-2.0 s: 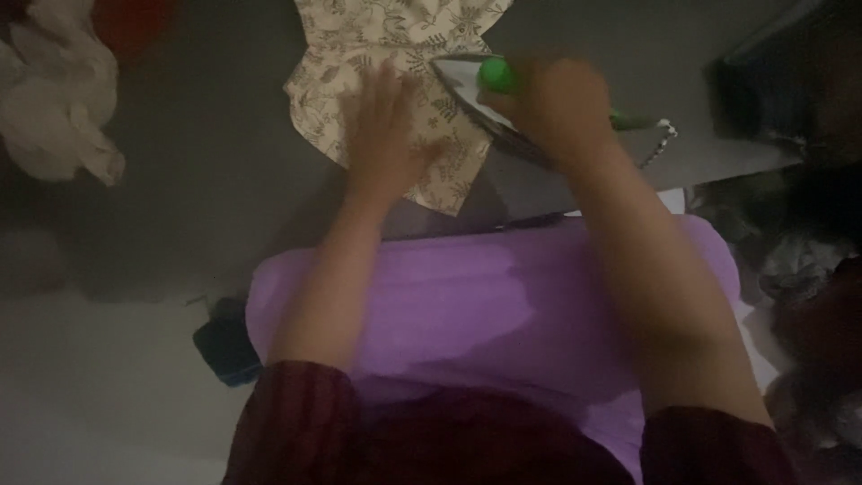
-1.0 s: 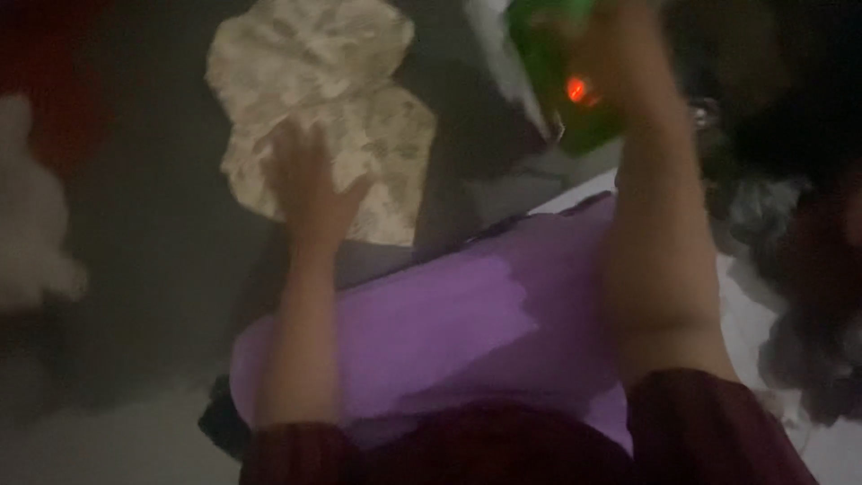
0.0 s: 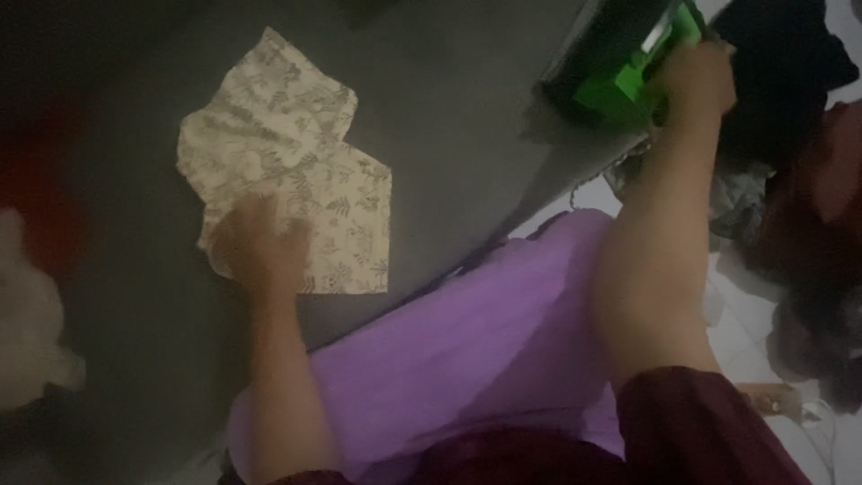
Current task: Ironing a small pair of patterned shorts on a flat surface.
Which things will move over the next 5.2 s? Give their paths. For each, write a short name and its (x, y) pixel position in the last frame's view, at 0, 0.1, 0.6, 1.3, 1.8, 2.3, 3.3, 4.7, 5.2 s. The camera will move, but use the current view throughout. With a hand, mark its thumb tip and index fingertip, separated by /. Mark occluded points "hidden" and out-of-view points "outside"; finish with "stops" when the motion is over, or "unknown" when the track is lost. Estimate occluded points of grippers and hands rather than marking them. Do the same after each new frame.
green and white clothes iron: (640, 70) (643, 68) (617, 86) (617, 86) (617, 86) (617, 86) (617, 86) hidden hidden
cream leaf-patterned shorts: (285, 168) (290, 171) (303, 179) (305, 171) (267, 197) (248, 157) (247, 162) (187, 145) (174, 161)
left hand: (302, 228)/(263, 195) (262, 229)/(219, 206) (245, 226)/(237, 218) (304, 225)/(269, 206) (168, 265)/(148, 252) (341, 244)/(318, 218) (233, 268)/(239, 264) (220, 274)/(225, 266) (219, 278)/(228, 276)
right hand: (688, 41)/(735, 42) (702, 38)/(742, 40) (469, 90)/(460, 78) (305, 236)/(264, 229) (273, 97)/(259, 91) (388, 68)/(393, 65) (336, 122)/(339, 113) unknown

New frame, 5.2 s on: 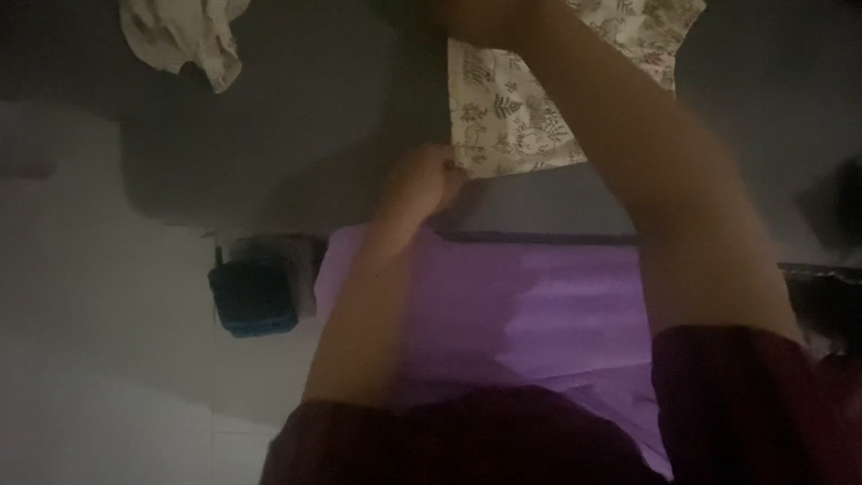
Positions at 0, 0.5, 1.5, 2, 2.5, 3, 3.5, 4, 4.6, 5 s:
green and white clothes iron: hidden hidden outside outside outside (595, 119) (546, 127) (544, 146) (542, 165) (559, 157)
cream leaf-patterned shorts: (566, 47) (578, 57) (637, 77) (683, 66) (625, 73) (634, 55) stops
left hand: (463, 168)/(460, 171) (451, 170)/(432, 170) (417, 161)/(411, 172) (453, 158)/(449, 169) (460, 155)/(456, 167) (452, 160)/(448, 159) (452, 147)/(443, 140) (445, 130)/(437, 132) (442, 117)/(433, 115) (445, 133)/(429, 115)

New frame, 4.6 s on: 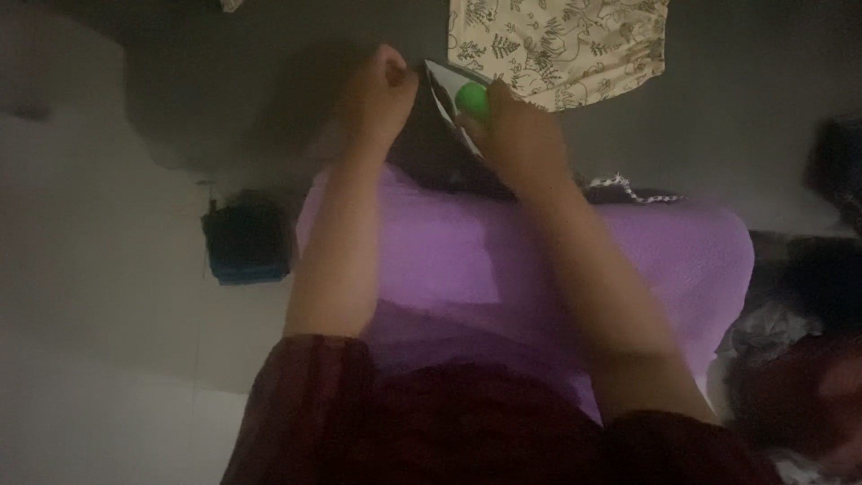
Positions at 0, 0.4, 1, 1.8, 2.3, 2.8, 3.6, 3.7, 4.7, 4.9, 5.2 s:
green and white clothes iron: (490, 129) (507, 125) (502, 80) (499, 34) (498, 101) (503, 137) (515, 43) (513, 48) (506, 67) (509, 93) (509, 140)
left hand: (411, 74)/(402, 71) (414, 92)/(398, 71) (425, 114)/(406, 66) (421, 100)/(411, 65) (423, 92)/(409, 70) (428, 89)/(417, 76) (426, 109)/(425, 61) (431, 102)/(429, 60) (425, 99)/(418, 55) (429, 99)/(419, 50) (436, 110)/(429, 74)
right hand: (461, 118)/(495, 96) (478, 122)/(509, 100) (480, 54)/(518, 37) outside (474, 74)/(518, 54) (479, 121)/(515, 106) outside (495, 5)/outside (488, 35)/(530, 19) (488, 64)/(526, 55) (487, 118)/(523, 104)

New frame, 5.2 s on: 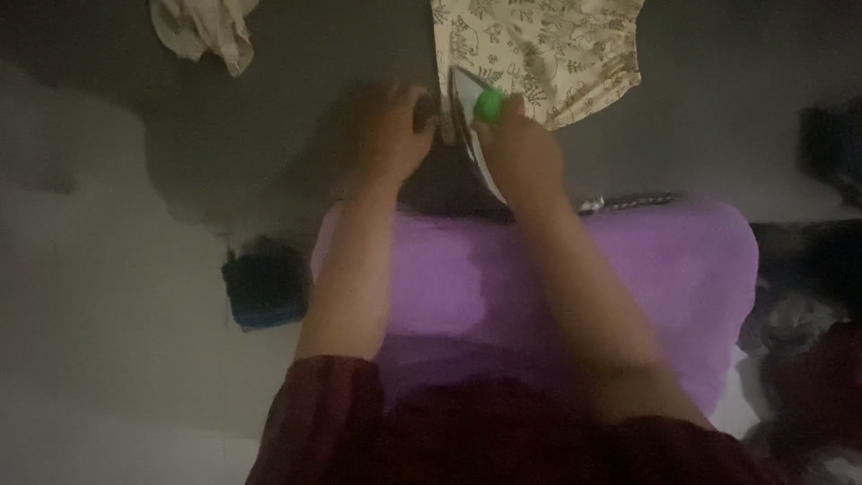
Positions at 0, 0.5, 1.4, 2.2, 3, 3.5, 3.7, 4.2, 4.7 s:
green and white clothes iron: (500, 140) (505, 129) (586, 119) (672, 101) (576, 82) (480, 87) (495, 66) (803, 73) outside
cream leaf-patterned shorts: (541, 27) (541, 27) (541, 27) (541, 27) (541, 27) (541, 27) (541, 27) (541, 27) outside
left hand: (429, 120)/(419, 87) (453, 132)/(427, 106) (445, 140)/(432, 137) (483, 153)/(486, 141) (443, 120)/(438, 108) (396, 125)/(378, 118) (406, 130)/(388, 128) (466, 140)/(463, 110) (563, 4)/outside
right hand: (476, 121)/(510, 105) (484, 107)/(519, 92) (593, 86)/(616, 80) (698, 75)/(711, 51) (548, 78)/(582, 30) (448, 100)/(460, 61) (453, 93)/(473, 55) outside outside

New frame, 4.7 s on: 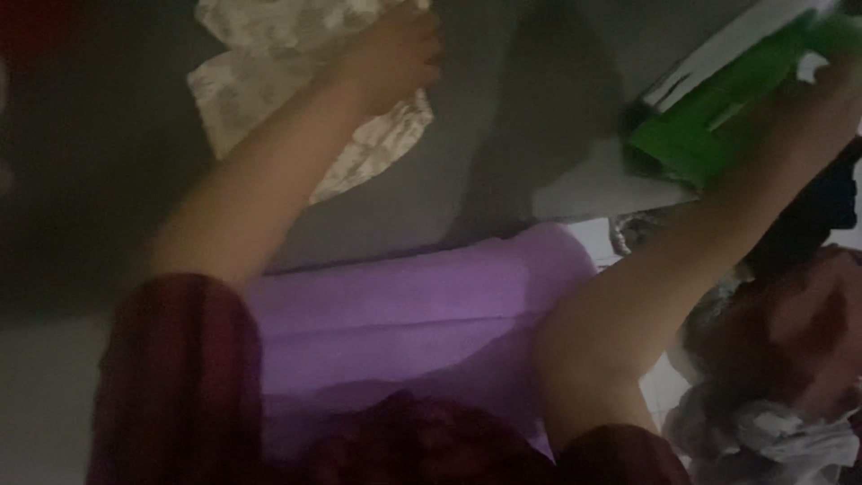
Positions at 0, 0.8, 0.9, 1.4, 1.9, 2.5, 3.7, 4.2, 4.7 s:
green and white clothes iron: (741, 101) (721, 138) (715, 144) (702, 138) stops
cream leaf-patterned shorts: (312, 67) (357, 93) (372, 92) (420, 87) (416, 87) (340, 78) (342, 82) (342, 82) (355, 80)
left hand: (398, 82)/(432, 62) (337, 68)/(356, 12) (349, 69)/(359, 15) (373, 79)/(389, 19) (326, 99)/(318, 65) (345, 50)/(336, 23) (365, 186)/(360, 168) (353, 170)/(360, 150) (398, 186)/(390, 169)
right hand: (847, 73)/(824, 41) (789, 140)/(771, 123) (786, 144)/(770, 131) (583, 126)/(630, 63) (505, 128)/(497, 131) (469, 82)/(473, 80) (757, 128)/(770, 125) unknown

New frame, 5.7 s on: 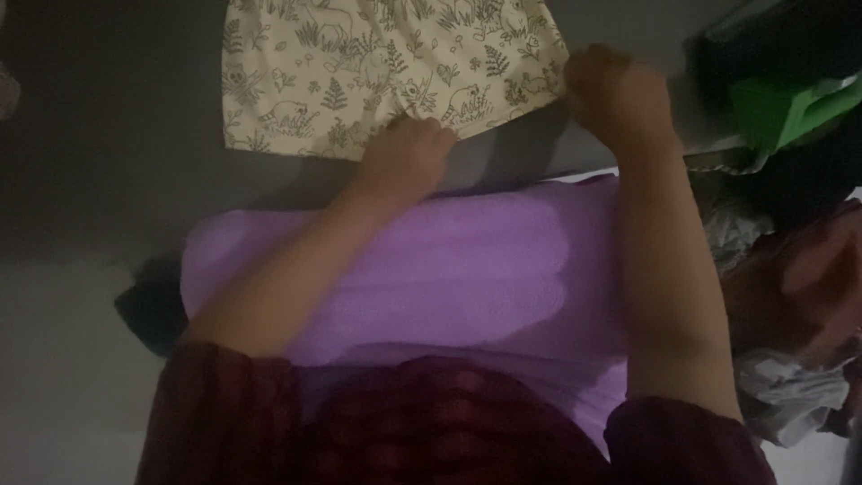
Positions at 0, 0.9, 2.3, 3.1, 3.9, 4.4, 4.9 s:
green and white clothes iron: (795, 110) (795, 110) (795, 110) (795, 110) (795, 110) (798, 119) (806, 96)
cream leaf-patterned shorts: (391, 57) (393, 55) (405, 45) stops
left hand: (438, 152)/(444, 140) (443, 155)/(446, 145) (440, 125)/(441, 57) (441, 124)/(424, 41) (401, 121)/(403, 116) stops
right hand: (571, 82)/(583, 77) (580, 75)/(586, 68) outside (490, 79)/outside (804, 68)/(839, 53) (837, 114)/(831, 113) outside

